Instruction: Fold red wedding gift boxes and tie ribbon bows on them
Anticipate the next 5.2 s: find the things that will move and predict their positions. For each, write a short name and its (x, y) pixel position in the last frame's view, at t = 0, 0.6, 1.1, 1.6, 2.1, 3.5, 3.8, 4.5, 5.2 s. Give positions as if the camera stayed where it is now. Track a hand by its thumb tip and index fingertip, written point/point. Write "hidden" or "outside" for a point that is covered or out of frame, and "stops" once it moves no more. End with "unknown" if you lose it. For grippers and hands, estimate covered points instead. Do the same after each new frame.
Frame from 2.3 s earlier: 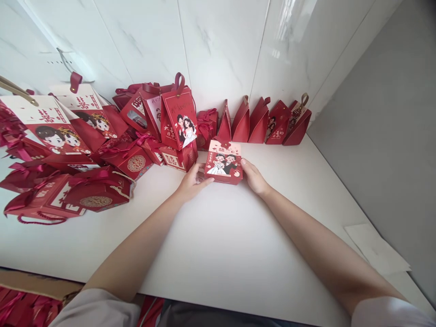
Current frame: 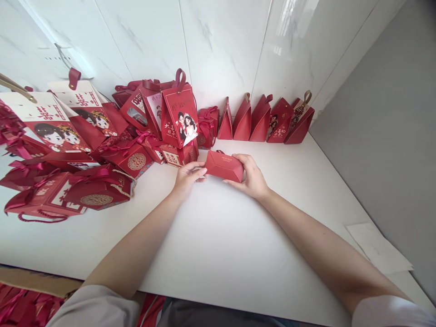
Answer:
left hand: (206, 170)/(204, 164) (200, 168)/(205, 162) (198, 167)/(205, 162) (204, 169)/(210, 162) (220, 183)/(211, 158) (216, 173)/(214, 159) (218, 176)/(204, 157) (218, 175)/(209, 159) (199, 159)/(210, 158)
right hand: (225, 184)/(232, 156) (225, 184)/(234, 156) (225, 185)/(233, 156) (224, 188)/(239, 152) (224, 184)/(211, 177) (232, 171)/(227, 153) (232, 166)/(232, 167) (243, 159)/(236, 164) (239, 160)/(235, 170)

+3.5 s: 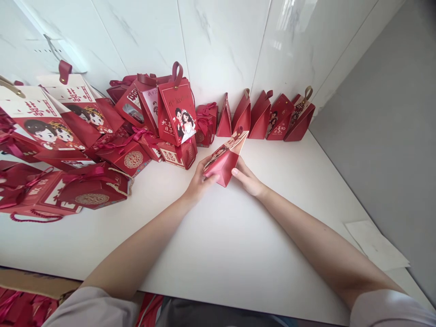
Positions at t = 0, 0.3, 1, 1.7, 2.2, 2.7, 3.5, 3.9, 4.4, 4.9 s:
left hand: (214, 171)/(212, 157) (216, 174)/(203, 154) (217, 173)/(207, 157) (197, 157)/(208, 156) (206, 163)/(204, 152) (210, 172)/(211, 164) (213, 173)/(210, 168) (213, 172)/(211, 169) (214, 171)/(212, 170) (217, 176)/(212, 163)
right hand: (231, 169)/(226, 151) (231, 164)/(231, 165) (242, 157)/(235, 162) (238, 158)/(234, 168) (236, 160)/(230, 168) (246, 153)/(225, 161) (236, 159)/(227, 159) (236, 159)/(226, 158) (236, 159)/(227, 157) (241, 152)/(224, 155)

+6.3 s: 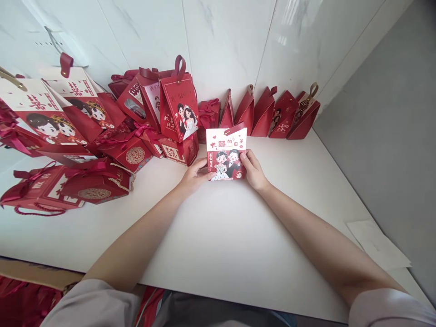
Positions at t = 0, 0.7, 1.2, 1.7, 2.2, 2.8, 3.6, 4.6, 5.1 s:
red and cream gift box with cartoon couple: (225, 153) (220, 157) (221, 157) (222, 156) (230, 156) (225, 145) (221, 166) (222, 168) (225, 167)
left hand: (217, 174)/(218, 159) (211, 165)/(204, 147) unknown
right hand: (242, 153)/(240, 160) (231, 176)/(227, 158) (225, 185)/(229, 156) (223, 179)/(227, 159) (242, 153)/(247, 159) (233, 168)/(233, 153) (225, 177)/(228, 150) (219, 170)/(214, 150) (226, 163)/(220, 144)

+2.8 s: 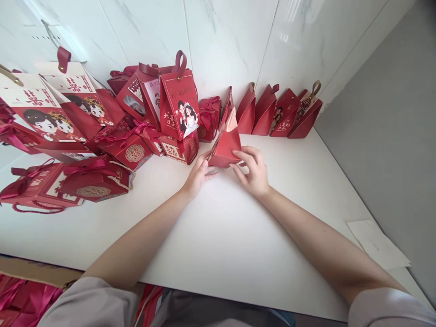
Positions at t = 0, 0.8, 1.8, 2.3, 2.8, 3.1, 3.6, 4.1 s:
red and cream gift box with cartoon couple: (226, 144) (222, 164) (222, 166) (225, 166) (231, 165) (231, 166) (231, 167) (230, 170)
left hand: (206, 160)/(213, 151) (215, 170)/(220, 161) (225, 180)/(219, 158) (225, 181)/(219, 158) (227, 181)/(221, 159) (226, 181)/(220, 160) (227, 181)/(220, 158) (226, 187)/(222, 161)
right hand: (234, 166)/(234, 152) (226, 175)/(229, 148) (220, 168)/(215, 148) (227, 161)/(221, 142) (254, 145)/(243, 140) (256, 143)/(248, 142) (253, 143)/(252, 147) (245, 160)/(247, 161)

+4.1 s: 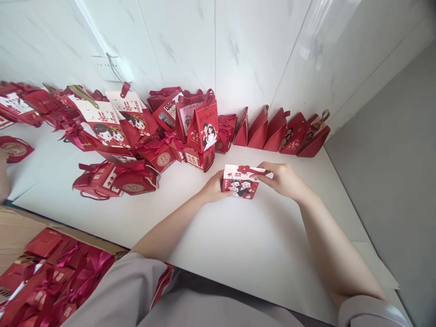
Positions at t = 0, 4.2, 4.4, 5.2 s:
left hand: (237, 194)/(235, 172) (150, 174)/(127, 163) (150, 177)/(129, 163) (205, 140)/(196, 127)
right hand: (256, 175)/(257, 176) (223, 195)/(223, 200) stops

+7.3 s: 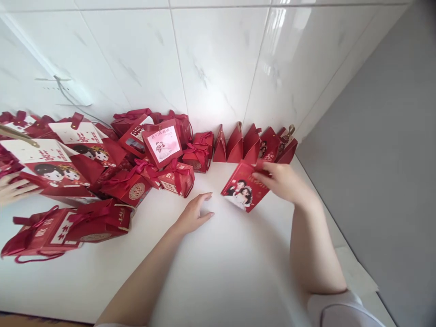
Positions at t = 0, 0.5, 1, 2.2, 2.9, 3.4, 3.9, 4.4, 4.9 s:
red bride-and-groom gift box with loop handle: (246, 186) (310, 177) hidden (299, 148) stops
red floral gift box with gold characters: (219, 146) (219, 146) (219, 146) (219, 146) (228, 172) (222, 173) (217, 179) stops
left hand: (213, 214)/(213, 195) (213, 212)/(217, 205) (213, 212)/(217, 205) (212, 214)/(215, 207) (213, 211)/(209, 194) (213, 208)/(203, 186) (202, 183)/(203, 172) (205, 184)/(207, 182) (211, 187)/(211, 179)
right hand: (256, 174)/(259, 180) (312, 173)/(319, 175) unknown

